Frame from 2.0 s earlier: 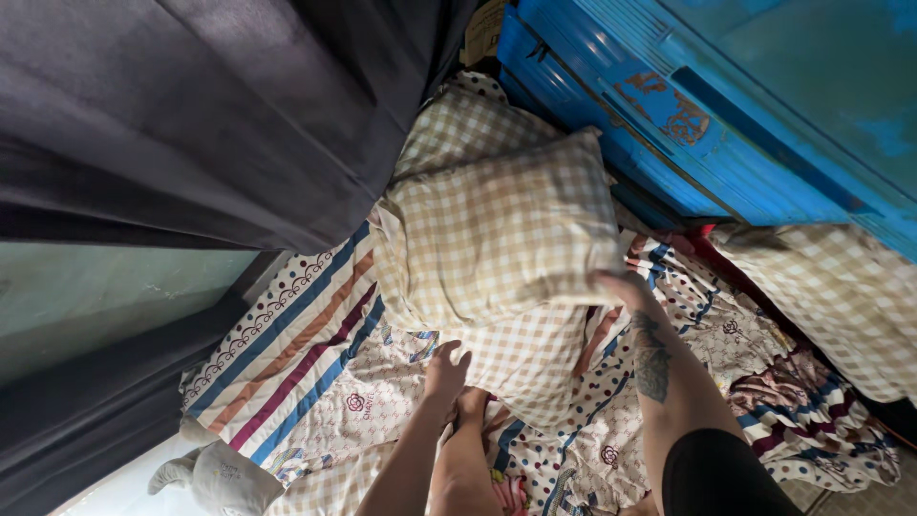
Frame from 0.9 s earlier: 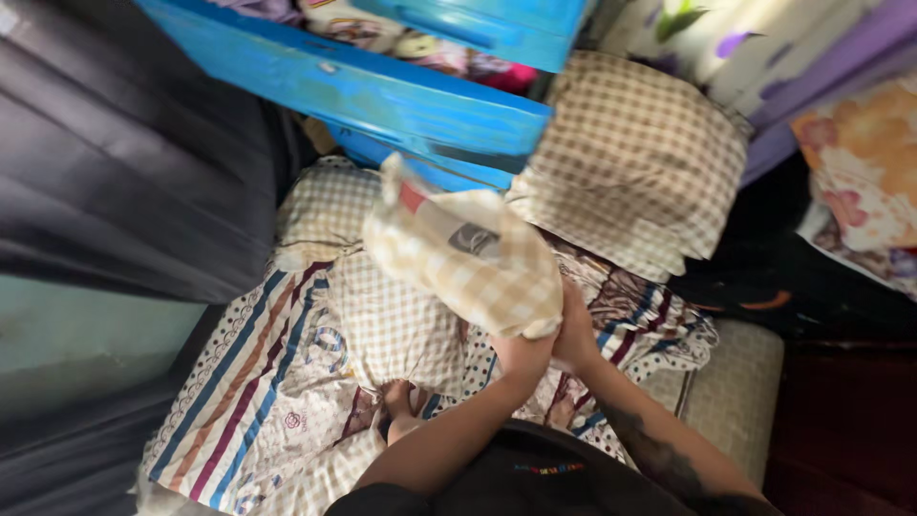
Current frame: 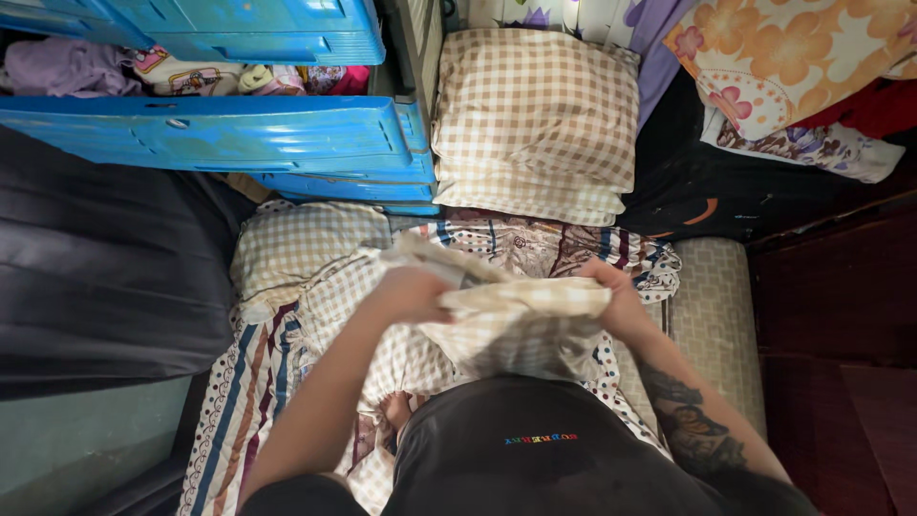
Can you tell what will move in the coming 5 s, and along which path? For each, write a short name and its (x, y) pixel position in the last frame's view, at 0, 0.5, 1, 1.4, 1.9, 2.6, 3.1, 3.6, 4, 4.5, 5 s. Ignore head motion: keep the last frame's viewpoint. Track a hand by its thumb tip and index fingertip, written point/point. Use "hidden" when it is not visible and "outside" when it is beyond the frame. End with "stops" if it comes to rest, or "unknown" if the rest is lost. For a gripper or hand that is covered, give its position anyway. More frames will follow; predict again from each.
beige checkered pillow: (509, 315) (555, 279) (615, 244) (650, 186) (689, 158) (667, 98) outside (559, 47) (572, 51) (576, 39) (563, 90)
left hand: (450, 325)/(447, 303) (453, 235)/(459, 218) (605, 173)/(619, 207) (494, 146)/(473, 139) (575, 155)/(562, 153) (579, 64)/(553, 72) (482, 44)/(431, 50) (482, 91)/(445, 108) (570, 73)/(534, 62) (568, 59)/(544, 37) (565, 182)/(548, 154)
right hand: (569, 295)/(577, 292) (653, 277)/(644, 282) (602, 291)/(633, 227) (666, 218)/(667, 193) (761, 228)/(766, 232) (738, 167)/(710, 179) outside (635, 28)/(654, 22) (587, 80)/(593, 45) (607, 51)/(624, 22) (584, 160)/(587, 148)

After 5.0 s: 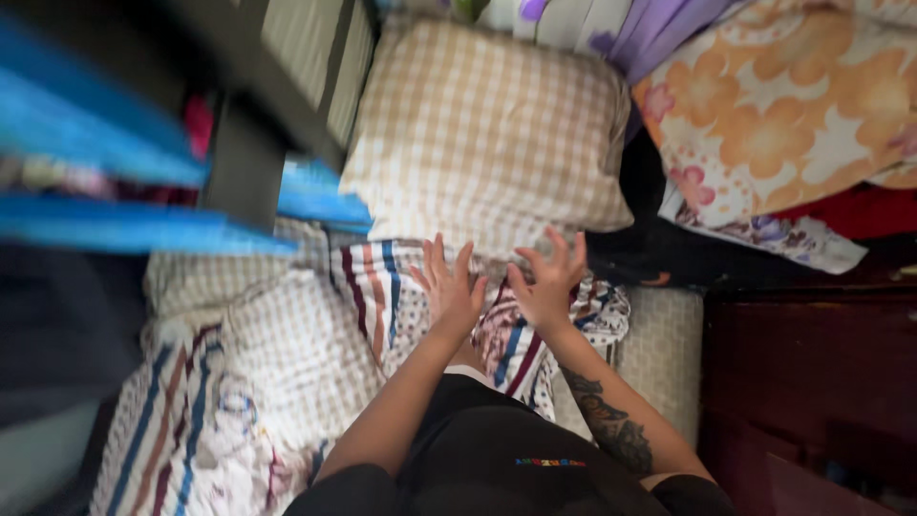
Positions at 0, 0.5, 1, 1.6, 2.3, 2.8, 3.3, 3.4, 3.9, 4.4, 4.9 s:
beige checkered pillow: (298, 351) (298, 351) (298, 351) (288, 352) (243, 420) (358, 359) (464, 403) (463, 399) (418, 386) (390, 356) (554, 389)
left hand: (485, 284)/(473, 248) (357, 396)/(352, 372) (303, 442)/(299, 439) (290, 460)/(256, 436) (20, 481)/(26, 450) (282, 418)/(215, 370) (370, 345)/(372, 369) (369, 350)/(383, 350) (297, 361)/(339, 365) (278, 316)/(304, 285) (394, 345)/(405, 342)
right hand: (511, 270)/(518, 256) (348, 397)/(349, 380) (334, 427)/(341, 412) (311, 422)/(317, 414) (420, 370)/(429, 356) (329, 449)/(308, 434) (502, 482)/(517, 452) (562, 476)/(557, 453) (553, 361)/(559, 346) (405, 416)/(421, 382) (618, 441)/(611, 413)

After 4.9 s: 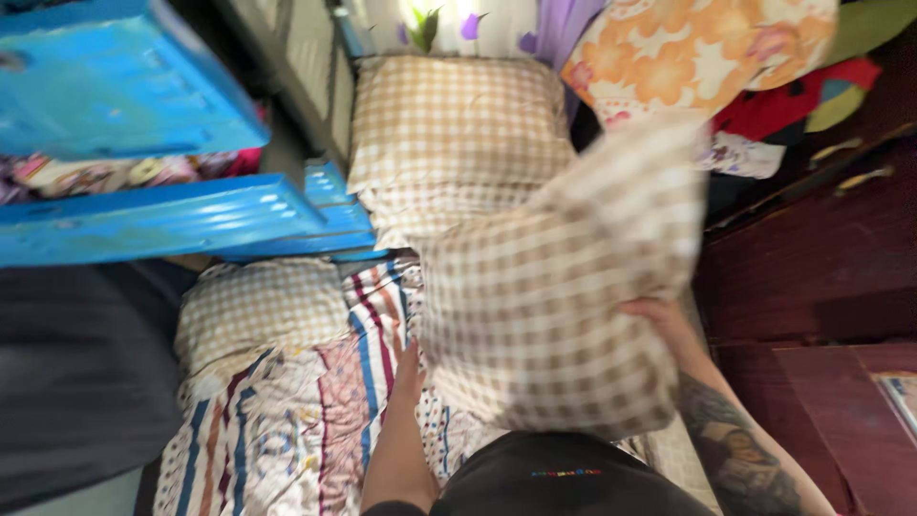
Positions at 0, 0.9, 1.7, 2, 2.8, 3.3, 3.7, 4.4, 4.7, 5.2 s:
beige checkered pillow: (559, 301) (543, 216) (456, 121) (456, 126) (459, 124) (461, 131) (453, 175) stops
left hand: (412, 334)/(422, 335) (553, 244)/(543, 222) (399, 130)/(366, 121) (412, 136)/(385, 131) (386, 86)/(347, 71) (437, 111)/(410, 103) (480, 178)/(450, 154) (419, 425)/(393, 396) outside/(324, 512) outside
right hand: (624, 308)/(611, 293) (607, 268)/(582, 267) (531, 98)/(541, 97) (532, 76)/(548, 71) (531, 99)/(539, 69) (491, 120)/(494, 81) (526, 160)/(544, 133) (386, 398)/(382, 376) outside/(325, 504) outside

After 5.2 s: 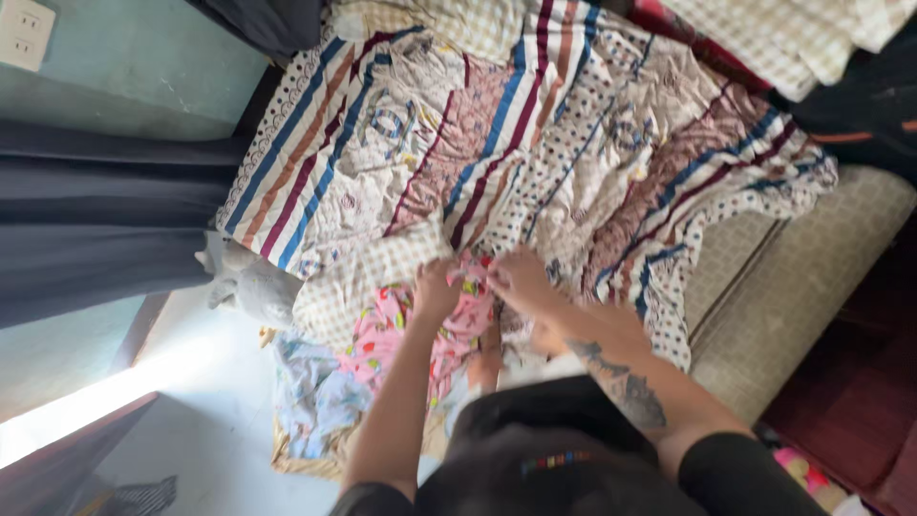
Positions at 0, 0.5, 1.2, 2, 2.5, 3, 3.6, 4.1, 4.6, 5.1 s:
beige checkered pillow: (365, 280) (365, 280) (373, 294) (646, 33) (739, 206) (642, 317) (625, 323) (669, 325) (790, 322) outside
left hand: (462, 277)/(455, 261) (437, 263)/(436, 251) (416, 288)/(402, 272) (451, 75)/outside (611, 178)/(547, 114) (691, 241)/(689, 248) (589, 325)/(563, 317) (796, 285)/(841, 331) outside (800, 107)/(764, 81)
right hand: (489, 280)/(494, 274) (435, 249)/(433, 242) (442, 312)/(441, 314) (805, 254)/(769, 259) (812, 286)/(861, 251) (734, 402)/(760, 347) (763, 414)/(727, 406) (673, 394)/(729, 335) (778, 355)/(838, 312) outside

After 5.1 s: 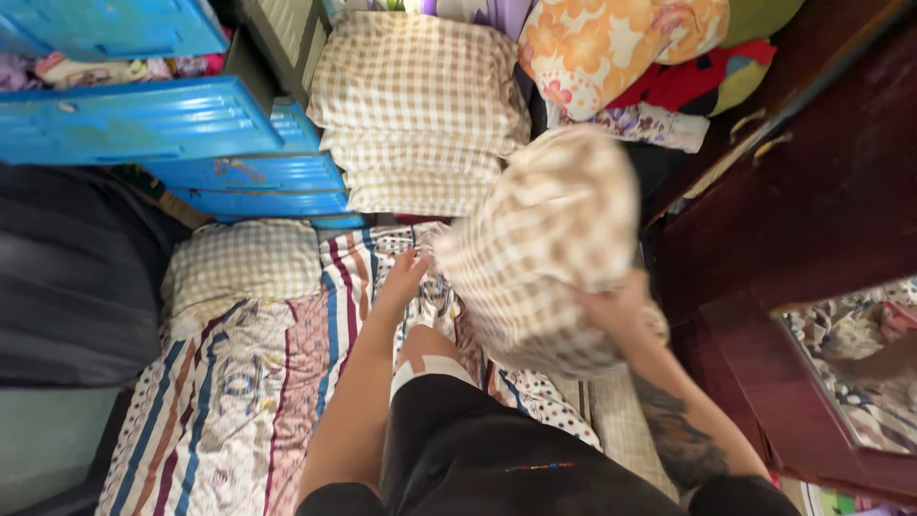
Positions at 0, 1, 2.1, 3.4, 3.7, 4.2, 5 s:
beige checkered pillow: (545, 258) outside (341, 122) stops
wide blue plastic drawer: (100, 122) hidden hidden (199, 135) (214, 109) (205, 154) (205, 148)
left hand: (426, 259)/(413, 250) (355, 35)/(330, 35) (451, 86)/(436, 56) (83, 158)/outside (127, 111)/(36, 87) (131, 163)/(74, 129) (207, 315)/(206, 311)
right hand: (565, 282)/(581, 253) (564, 28)/(583, 15) (472, 65)/(485, 44) (271, 132)/(319, 99) (279, 107)/(332, 80) (300, 140)/(324, 122) (217, 277)/(205, 286)

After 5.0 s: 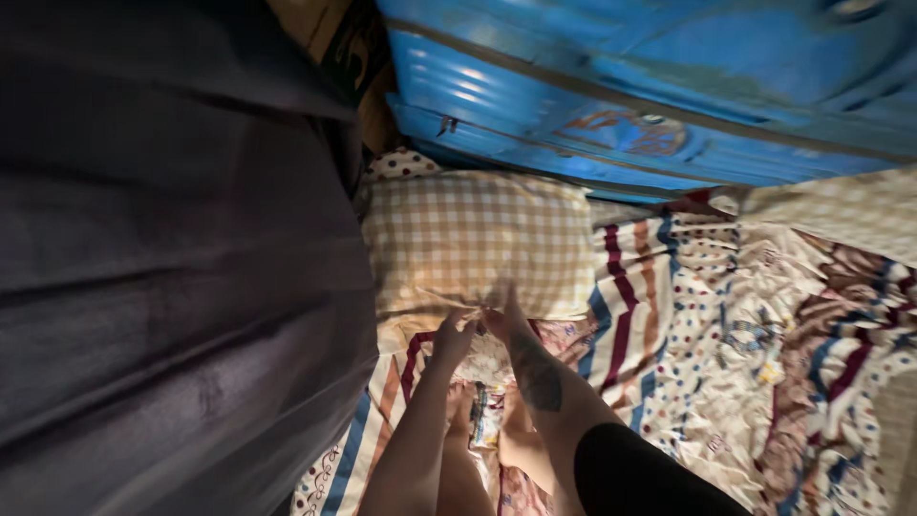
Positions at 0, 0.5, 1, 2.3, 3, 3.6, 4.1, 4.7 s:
beige checkered pillow: (480, 247) (528, 323) (659, 404) outside outside outside outside outside
left hand: (479, 316)/(469, 302) (508, 360)/(482, 330) (615, 408)/(602, 371) outside outside outside (823, 493)/(804, 471) outside
right hand: (500, 268)/(482, 278) (513, 318)/(505, 338) outside outside outside outside outside outside

